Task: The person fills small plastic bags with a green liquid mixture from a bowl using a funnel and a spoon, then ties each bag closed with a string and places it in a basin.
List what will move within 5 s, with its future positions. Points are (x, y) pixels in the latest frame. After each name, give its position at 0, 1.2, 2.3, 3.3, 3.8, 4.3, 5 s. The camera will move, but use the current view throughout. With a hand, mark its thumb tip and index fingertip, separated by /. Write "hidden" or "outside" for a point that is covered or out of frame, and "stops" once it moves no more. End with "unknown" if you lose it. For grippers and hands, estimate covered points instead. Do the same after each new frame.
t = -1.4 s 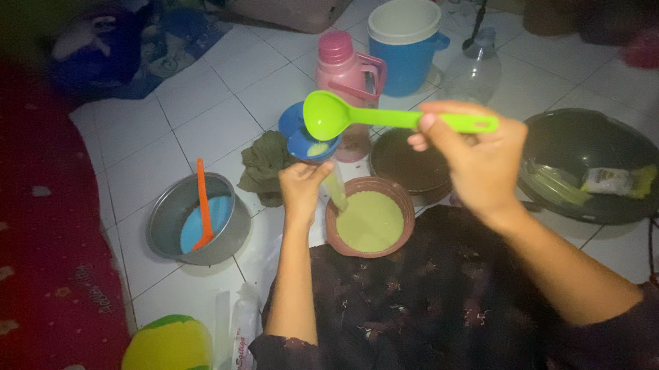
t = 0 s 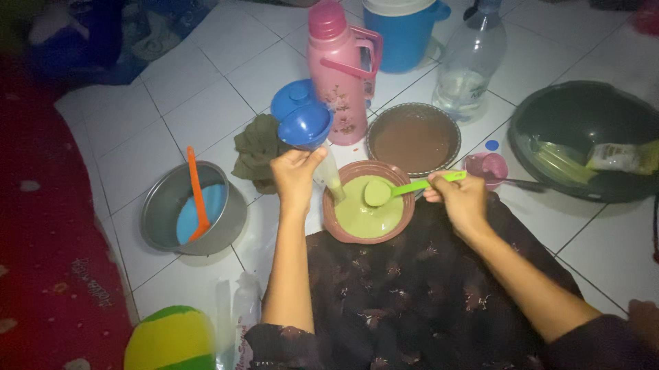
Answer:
green plastic ladle: (406, 189) (370, 87) (389, 73) (394, 74) (365, 98) (400, 79) (397, 198)
blue plastic funnel: (305, 127) (314, 136) (306, 134) (314, 133) (314, 138) (311, 133) (308, 96)
narrow clear plastic bag: (332, 178) (332, 182) (329, 181) (331, 179) (332, 180) (330, 180) (334, 159)
left hand: (324, 152)/(318, 143) (330, 154)/(327, 149) (324, 155)/(322, 149) (330, 155)/(326, 151) (330, 155)/(326, 148) (326, 156)/(322, 149) (324, 124)/(318, 125)
right hand: (435, 177)/(430, 176) (400, 59)/(393, 62) (433, 30)/(428, 37) (434, 41)/(425, 45) (390, 80)/(385, 81) (449, 41)/(442, 43) (417, 190)/(413, 190)

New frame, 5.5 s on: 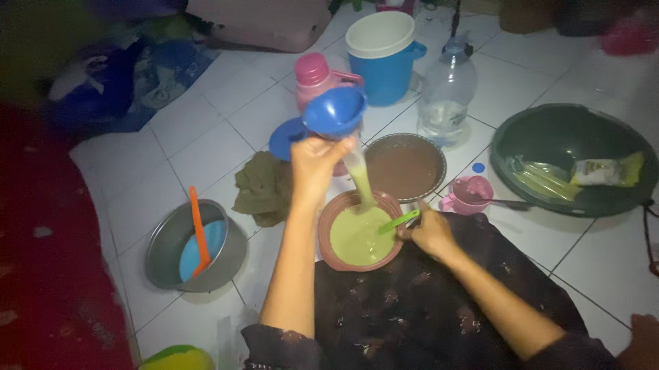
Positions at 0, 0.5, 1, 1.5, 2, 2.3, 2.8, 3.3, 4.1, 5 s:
blue plastic funnel: (334, 113) (427, 125) (501, 141) (486, 176) (488, 184) stops
narrow clear plastic bag: (359, 177) (425, 186) (436, 166) (438, 163) (407, 158) (384, 172) (374, 168) (370, 176) (370, 159) (364, 168)
left hand: (349, 145)/(348, 142) (426, 161)/(423, 157) (439, 141)/(440, 138) (444, 132)/(441, 129) (395, 126)/(402, 118) (381, 144)/(387, 147) (356, 142)/(369, 134) (364, 145)/(370, 149) (354, 124)/(362, 125) (335, 138)/(342, 134)
right hand: (402, 231)/(414, 202) (427, 153)/(420, 77) (490, 152)/(512, 117) (463, 167)/(467, 139) (403, 116)/(405, 114) (362, 128)/(366, 134) (361, 129)/(361, 127) (350, 130)/(348, 129) (373, 182)/(388, 174) (379, 191)/(388, 186)

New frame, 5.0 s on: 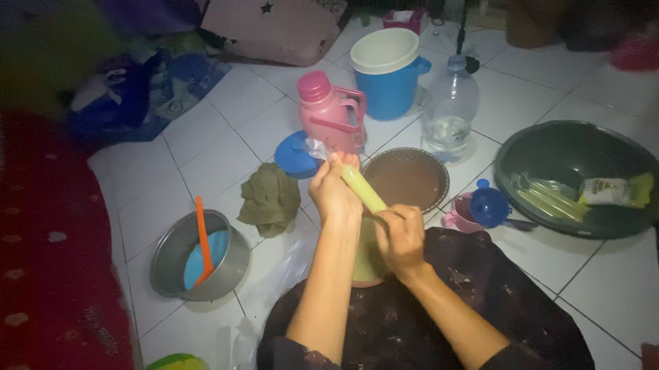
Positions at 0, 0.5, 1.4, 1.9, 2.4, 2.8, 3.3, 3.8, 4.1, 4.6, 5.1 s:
narrow clear plastic bag: (361, 188) (371, 218) (382, 272) (460, 217) (479, 233) (477, 275) (476, 241) (476, 238) (473, 251) stops
left hand: (333, 157)/(340, 153) (359, 169)/(369, 171) (414, 256)/(414, 251) (462, 188)/(461, 185) (463, 244)/(465, 236) (471, 257)/(474, 250) (470, 241)/(473, 235) (470, 242)/(472, 234) (473, 249)/(471, 241) (459, 235)/(467, 237) (462, 239)/(469, 234)
right hand: (375, 212)/(383, 208) (401, 209)/(390, 206) (444, 243)/(453, 244) (484, 213)/(477, 236) (473, 237)/(476, 257) (475, 240)/(477, 261) (477, 251)/(483, 239) (479, 245)/(484, 239) (482, 249)/(482, 246) (477, 251)/(474, 233) (478, 241)/(475, 233)

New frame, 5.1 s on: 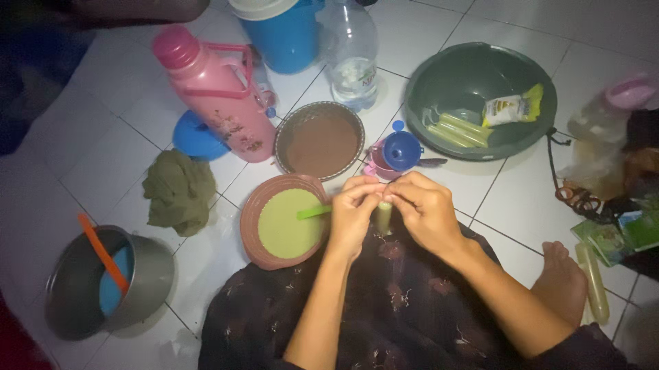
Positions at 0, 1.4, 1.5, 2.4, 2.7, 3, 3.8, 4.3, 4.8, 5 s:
narrow clear plastic bag: (384, 214) (409, 218) (412, 217) (424, 186) (425, 170) (465, 115) (468, 130) stops
left hand: (379, 195)/(385, 189) (412, 217)/(412, 211) (413, 218)/(412, 212) (403, 145)/(416, 142) (396, 134)/(406, 126) (354, 148)/(368, 141) (159, 229)/(172, 219) (153, 244)/(164, 238) (200, 269)/(194, 270) (188, 268)/(191, 267)
right hand: (391, 196)/(387, 189) (420, 212)/(427, 223) (425, 212)/(433, 225) (462, 152)/(425, 157) (443, 183)/(432, 161) (467, 130)/(481, 109) (211, 198)/(201, 182) (184, 192)/(186, 192) (163, 213)/(149, 200) (157, 220)/(151, 208)

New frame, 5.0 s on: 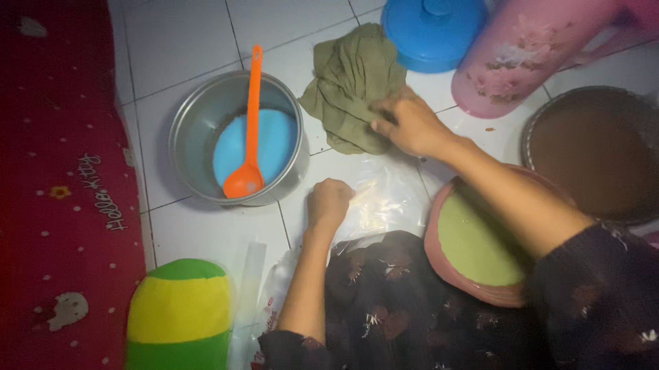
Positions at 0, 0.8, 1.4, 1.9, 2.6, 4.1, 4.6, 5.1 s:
narrow clear plastic bag: hidden (463, 285) outside outside outside outside outside outside
left hand: (349, 192)/(350, 192) (408, 282)/(385, 232) outside/(637, 337) outside outside outside outside outside
right hand: (375, 127)/(374, 105) (539, 312)/(512, 261) outside outside outside outside outside outside

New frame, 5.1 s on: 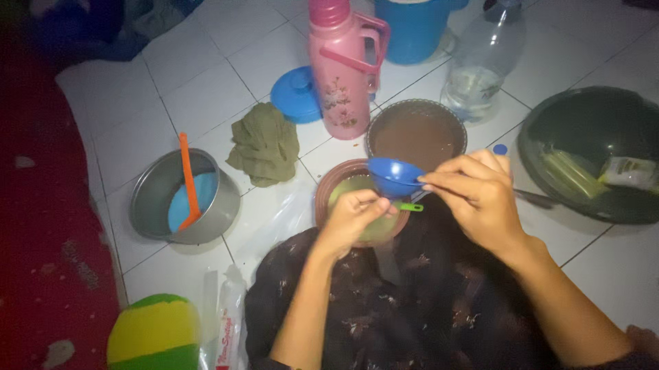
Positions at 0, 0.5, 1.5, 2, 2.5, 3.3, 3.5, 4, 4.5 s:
green plastic ladle: (406, 207) (382, 205) (382, 191) (363, 196) (383, 207) (382, 200) (391, 197) (402, 149) (369, 125)
blue plastic funnel: (394, 178) (287, 192) (270, 195) (272, 196) (278, 196) (286, 190) (291, 185) (303, 172) (303, 151)
narrow clear plastic bag: (383, 247) (325, 252) (309, 239) (310, 238) (318, 243) (324, 245) (325, 241) (315, 223) (318, 204)
left hand: (387, 202)/(394, 206) (302, 215)/(306, 209) (291, 215)/(295, 208) (292, 216)/(296, 211) (297, 216)/(301, 209) (304, 211)/(304, 205) (309, 206)/(306, 205) (315, 193)/(305, 200) (326, 171)/(321, 171)
right hand: (432, 189)/(423, 178) (394, 204)/(404, 197) (382, 188)/(383, 186) (361, 199)/(355, 191) (392, 197)/(388, 197) (404, 196)/(401, 192) (420, 188)/(418, 186) (452, 129)/(446, 126) (421, 107)/(415, 97)

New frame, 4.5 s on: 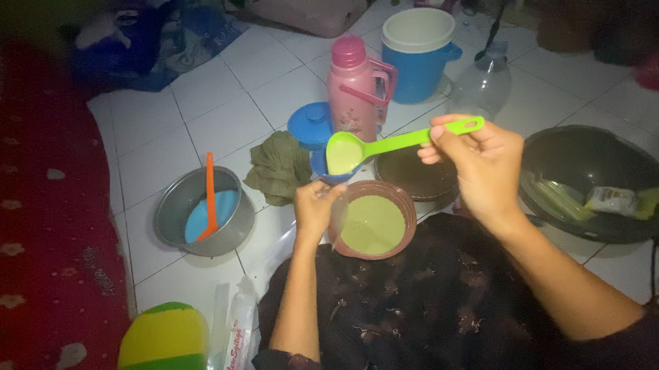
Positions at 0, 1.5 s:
green plastic ladle: (396, 143) (399, 216)
blue plastic funnel: (329, 168) (312, 142)
narrow clear plastic bag: (337, 218) (333, 193)
left hand: (345, 187)/(341, 188) (325, 167)/(323, 162)
right hand: (440, 129)/(434, 121) (416, 224)/(415, 213)

